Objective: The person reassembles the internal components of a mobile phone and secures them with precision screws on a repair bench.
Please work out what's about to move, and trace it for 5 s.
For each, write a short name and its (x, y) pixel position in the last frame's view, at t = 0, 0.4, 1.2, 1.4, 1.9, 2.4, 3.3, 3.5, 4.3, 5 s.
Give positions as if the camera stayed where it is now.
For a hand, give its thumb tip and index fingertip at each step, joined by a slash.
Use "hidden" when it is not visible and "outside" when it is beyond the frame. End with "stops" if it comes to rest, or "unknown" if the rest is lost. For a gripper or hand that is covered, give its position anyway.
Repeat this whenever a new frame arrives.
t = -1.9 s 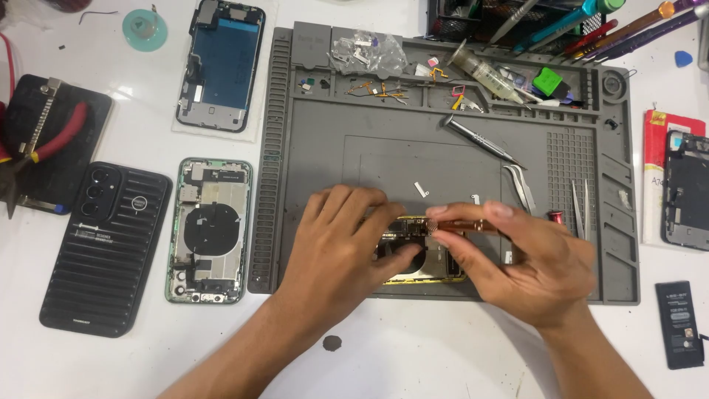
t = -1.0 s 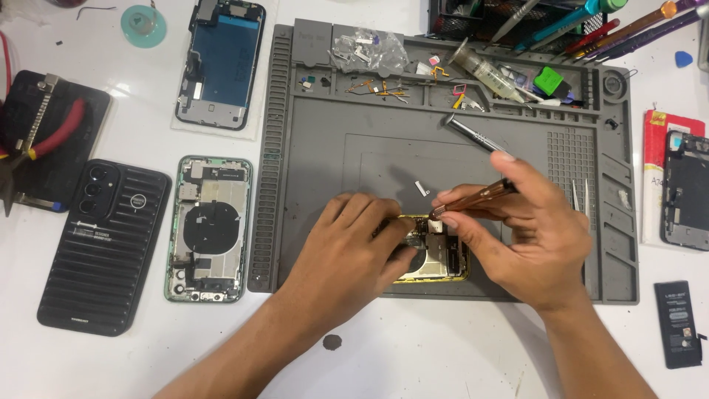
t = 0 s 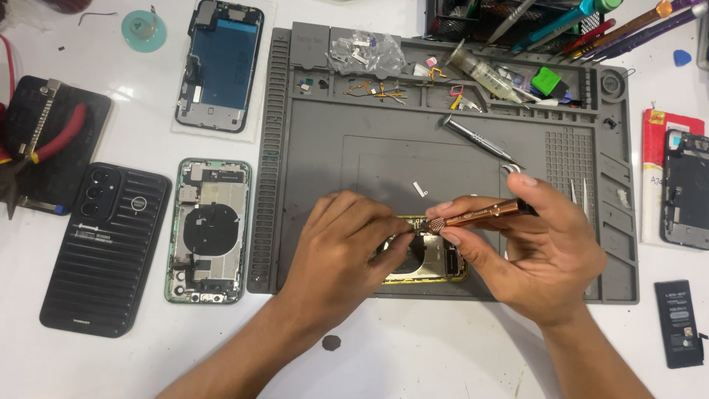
copper precision screwdriver with black cap: (479, 214) (474, 223) (459, 209) (460, 208) (452, 209) (455, 211) (455, 222) (458, 215) (454, 214) (459, 212)
left hand: (409, 232)/(403, 230) (409, 229)/(401, 230) (419, 265)/(425, 219) (420, 265)/(423, 219) (404, 247)/(405, 229) (409, 249)/(404, 231) (411, 293)/(405, 228) stops
right hand: (451, 235)/(513, 181) (441, 232)/(503, 192) (439, 217)/(464, 182) (437, 217)/(465, 183) (442, 224)/(455, 185) (449, 222)/(460, 188) (436, 225)/(447, 188) (430, 220)/(461, 180) (434, 232)/(447, 181) (435, 223)/(463, 187)

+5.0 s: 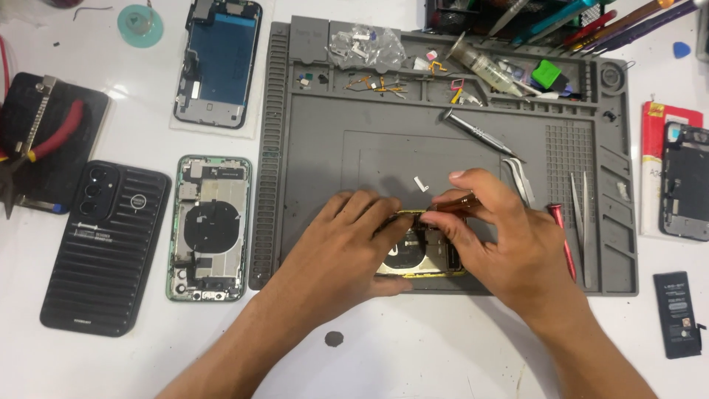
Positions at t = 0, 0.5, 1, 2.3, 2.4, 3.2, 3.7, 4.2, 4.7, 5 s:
copper precision screwdriver with black cap: (454, 205) (443, 207) (441, 212) (448, 198) (472, 187) (293, 127) (319, 123) stops
red precision screwdriver: (565, 244) (565, 244) (565, 244) (565, 244) (565, 244) (565, 244) (565, 244) (565, 244) (564, 239) (598, 221)
left hand: (409, 288)/(404, 220) (408, 286)/(402, 218) (409, 286)/(401, 223) (407, 292)/(403, 216) (422, 277)/(406, 198) (296, 176)/(282, 138) (388, 203)/(364, 144) (367, 196)/(369, 183) stops
right hand: (430, 217)/(458, 180) (434, 217)/(446, 181) (441, 227)/(438, 188) (436, 210)/(455, 166) (433, 206)/(508, 127) (410, 263)/(422, 179) (411, 253)/(435, 174) (556, 202)/(572, 208) (556, 208)/(564, 209) (615, 193)/(615, 195)

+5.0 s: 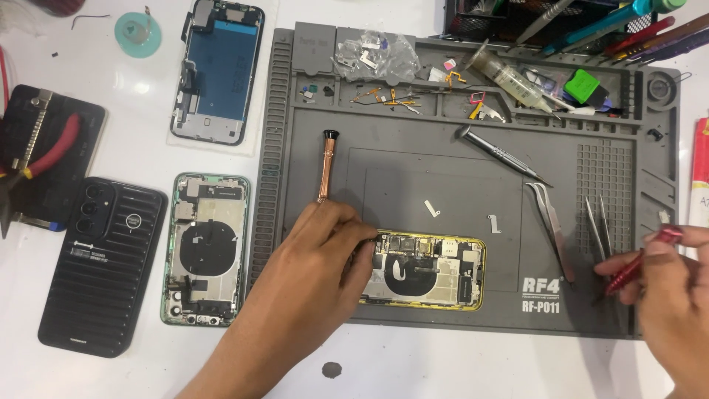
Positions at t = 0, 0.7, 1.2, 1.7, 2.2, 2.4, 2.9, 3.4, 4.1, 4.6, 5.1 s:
red precision screwdriver: (636, 264) (456, 196) (449, 200) (452, 199) (453, 200) (453, 202) (454, 204) (456, 211) (459, 214) stops
right hand: (661, 242)/(660, 244) (409, 234)/(429, 205) (406, 229)/(426, 213) (409, 227)/(429, 213) (410, 228)/(430, 215) (410, 229)/(430, 217) (410, 231)/(432, 221) (412, 237)/(437, 230) (415, 238)/(439, 237) stops

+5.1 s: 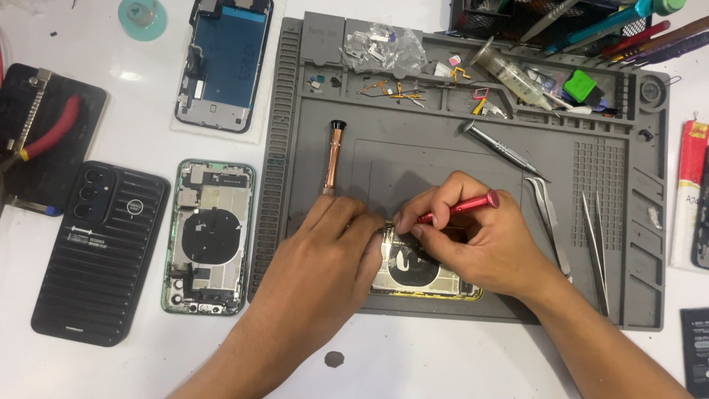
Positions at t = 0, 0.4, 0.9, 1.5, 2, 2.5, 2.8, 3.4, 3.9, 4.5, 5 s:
red precision screwdriver: (458, 208) (452, 200) (443, 181) stops
right hand: (418, 226)/(442, 227) (416, 222)/(437, 213) (408, 207)/(430, 198) (408, 209)/(435, 199) (408, 210)/(433, 203) (407, 210)/(433, 202) (406, 207)/(434, 199) (407, 206)/(433, 199) (406, 214)/(434, 204) stops

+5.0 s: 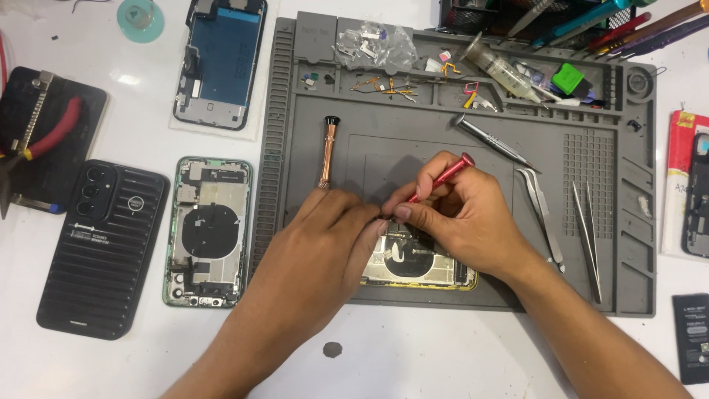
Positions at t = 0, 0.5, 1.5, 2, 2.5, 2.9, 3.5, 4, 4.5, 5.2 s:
left hand: (379, 227)/(377, 217) (374, 235)/(378, 215) (366, 229)/(370, 224) (368, 229)/(365, 224) (365, 227)/(367, 224) (368, 227)/(368, 223) (366, 227)/(366, 224) (367, 226)/(367, 221) (366, 226)/(364, 224) (367, 225)/(370, 218)

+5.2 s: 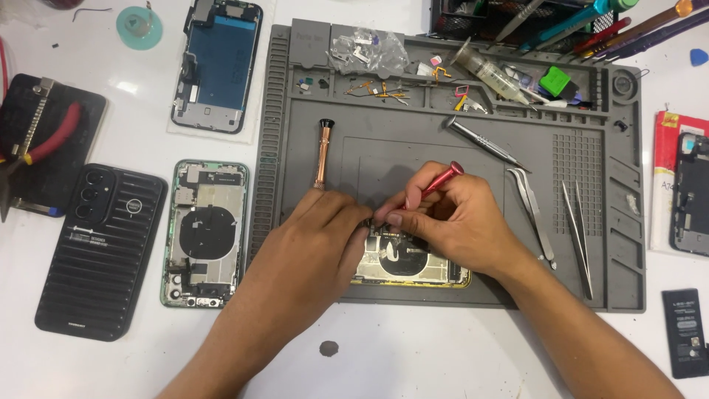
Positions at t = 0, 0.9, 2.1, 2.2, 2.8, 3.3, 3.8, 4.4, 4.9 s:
red precision screwdriver: (428, 188) (509, 277) (508, 285) stops
small straight metal bracket: hidden (417, 191) (469, 231) (483, 243) hidden hidden hidden hidden hidden
right hand: (391, 219)/(413, 209) (510, 303)/(525, 271) (482, 241)/(481, 249) (497, 254)/(495, 258) (397, 251)/(397, 245) (364, 245)/(381, 229) (379, 232)/(390, 248) (391, 235)/(396, 242) (386, 234)/(392, 247)

